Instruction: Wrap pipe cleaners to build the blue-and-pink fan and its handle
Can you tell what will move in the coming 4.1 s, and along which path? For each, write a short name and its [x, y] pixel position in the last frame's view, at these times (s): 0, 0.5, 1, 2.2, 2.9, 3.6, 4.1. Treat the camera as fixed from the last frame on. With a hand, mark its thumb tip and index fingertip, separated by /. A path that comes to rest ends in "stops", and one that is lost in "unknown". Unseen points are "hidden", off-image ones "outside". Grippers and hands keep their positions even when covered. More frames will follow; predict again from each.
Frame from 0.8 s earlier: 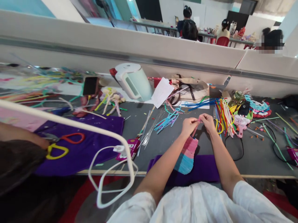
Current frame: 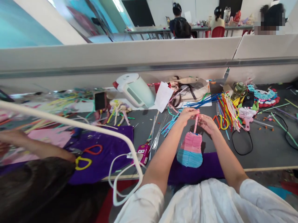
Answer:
blue-and-pink pipe cleaner fan: [191, 146] [199, 117] [210, 104] [208, 102] [202, 101] [199, 103] [206, 99]
left hand: [200, 112]/[199, 113] [179, 98]/[179, 99] [187, 120]/[185, 120] [200, 128]/[199, 127] [200, 127]/[201, 129] [200, 128]/[201, 131] [201, 128]/[200, 127]
right hand: [201, 117]/[199, 117] [201, 110]/[199, 106] [196, 107]/[195, 110] [199, 116]/[200, 119] [199, 116]/[200, 120] [196, 119]/[198, 122] [196, 116]/[199, 119]

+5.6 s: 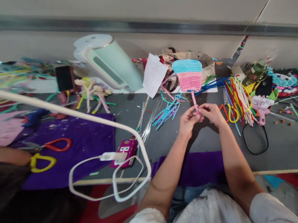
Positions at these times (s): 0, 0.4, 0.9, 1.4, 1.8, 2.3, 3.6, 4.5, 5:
blue-and-pink pipe cleaner fan: [189, 77] [180, 74] [174, 69] [189, 72] [193, 75] [196, 73] [198, 76] [203, 85] [202, 86]
left hand: [202, 116]/[198, 107] [199, 114]/[195, 104] [198, 113]/[193, 105] [201, 118]/[198, 106] [199, 119]/[198, 107] [199, 121]/[199, 109] [198, 119]/[197, 107] [205, 120]/[204, 115] [206, 123]/[206, 115]
right hand: [198, 110]/[198, 112] [196, 108]/[197, 108] [194, 110]/[193, 110] [196, 113]/[197, 114] [196, 114]/[196, 115] [197, 116]/[197, 117] [194, 113]/[194, 115] [202, 107]/[202, 107] [203, 106]/[203, 103]

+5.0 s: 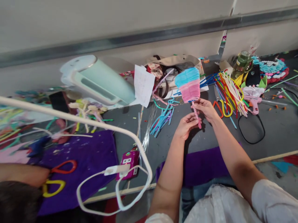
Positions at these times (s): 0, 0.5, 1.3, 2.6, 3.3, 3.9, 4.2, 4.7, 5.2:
blue-and-pink pipe cleaner fan: [189, 87] [192, 86] [193, 91] [178, 85] [179, 86] [180, 85] [179, 86] [176, 89] [195, 95]
long pink pipe cleaner: hidden hidden hidden hidden hidden hidden [248, 94] [272, 82] [200, 117]
left hand: [200, 122]/[199, 114] [200, 121]/[201, 113] [201, 122]/[201, 112] [196, 118]/[192, 106] [197, 118]/[193, 106] [197, 118]/[193, 106] [196, 118]/[193, 106] [195, 118]/[191, 106] [201, 119]/[197, 113]
right hand: [194, 106]/[194, 103] [197, 101]/[196, 102] [197, 101]/[198, 103] [204, 94]/[204, 95] [249, 105]/[247, 105] [242, 105]/[242, 105] [252, 99]/[250, 101] [296, 87]/[291, 81] [202, 138]/[199, 128]

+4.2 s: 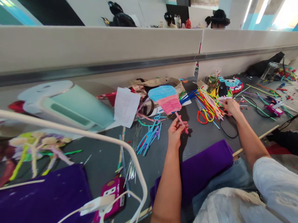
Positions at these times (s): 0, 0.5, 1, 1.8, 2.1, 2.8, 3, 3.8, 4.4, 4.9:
blue-and-pink pipe cleaner fan: [167, 101] [164, 103] [182, 106] [182, 102] [179, 103] [177, 103] [175, 101] [152, 104] [154, 102] [175, 98]
long pink pipe cleaner: [221, 101] [229, 89] [189, 123] [195, 128] [195, 128] [195, 128] [195, 128] [186, 121] [191, 108] [195, 115]
pink hot glue gun: [228, 108] [228, 108] [228, 108] [228, 108] [233, 105] [232, 102] [231, 102] stops
left hand: [185, 125]/[180, 117] [185, 125]/[179, 117] [189, 124]/[185, 121] [192, 126]/[186, 121] [190, 126]/[184, 121] [189, 124]/[182, 121] [182, 121]/[182, 120] [170, 121]/[169, 118] [174, 120]/[173, 118] [184, 122]/[185, 121]
right hand: [224, 104]/[224, 105] [241, 90]/[238, 87] [193, 141]/[189, 133] [228, 111]/[230, 112] [233, 110]/[233, 111] [233, 106]/[234, 107] [223, 108]/[222, 108] [187, 114]/[183, 110] [187, 105]/[186, 107] [180, 111]/[184, 114]

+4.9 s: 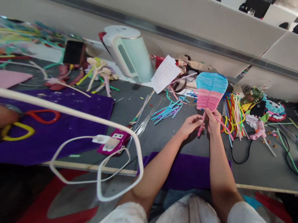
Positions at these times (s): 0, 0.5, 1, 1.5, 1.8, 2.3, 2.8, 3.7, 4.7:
blue-and-pink pipe cleaner fan: [210, 94] [200, 92] [201, 96] [203, 96] stops
long pink pipe cleaner: [222, 124] [223, 111] [227, 111] [230, 116] [229, 116] [234, 114] [233, 111] [234, 103] [232, 103]
left hand: [204, 121]/[204, 120] [202, 121]/[202, 114] [201, 119]/[200, 114] [200, 122]/[198, 113] [200, 123]/[199, 115] [198, 114]/[200, 116] [200, 116]/[200, 115] [204, 120]/[198, 116] [200, 118]/[197, 114]
right hand: [207, 108]/[208, 113] [220, 107]/[220, 105] [226, 108]/[224, 110] [220, 109]/[219, 107] [214, 110]/[215, 111] [212, 114]/[211, 114] [202, 112]/[201, 113] [204, 112]/[203, 115] [203, 114]/[202, 115]

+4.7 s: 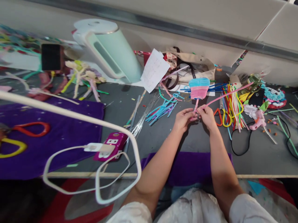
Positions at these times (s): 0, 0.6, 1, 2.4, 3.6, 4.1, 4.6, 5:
blue-and-pink pipe cleaner fan: [199, 90] [194, 85] [188, 88] [208, 77] [210, 81] [206, 83] [195, 68] [210, 67]
long pink pipe cleaner: [227, 95] [222, 103] [221, 103] [235, 103] [231, 103] [226, 103] [215, 101] [204, 96]
left hand: [196, 114]/[193, 110] [194, 114]/[194, 110] [195, 114]/[194, 110] [192, 113]/[192, 113] [190, 113]/[191, 112] [194, 115]/[192, 113] stops
right hand: [198, 109]/[198, 111] [197, 108]/[198, 110] [197, 107]/[197, 109] [192, 108]/[193, 111] [192, 108]/[192, 111] [194, 108]/[193, 110] stops

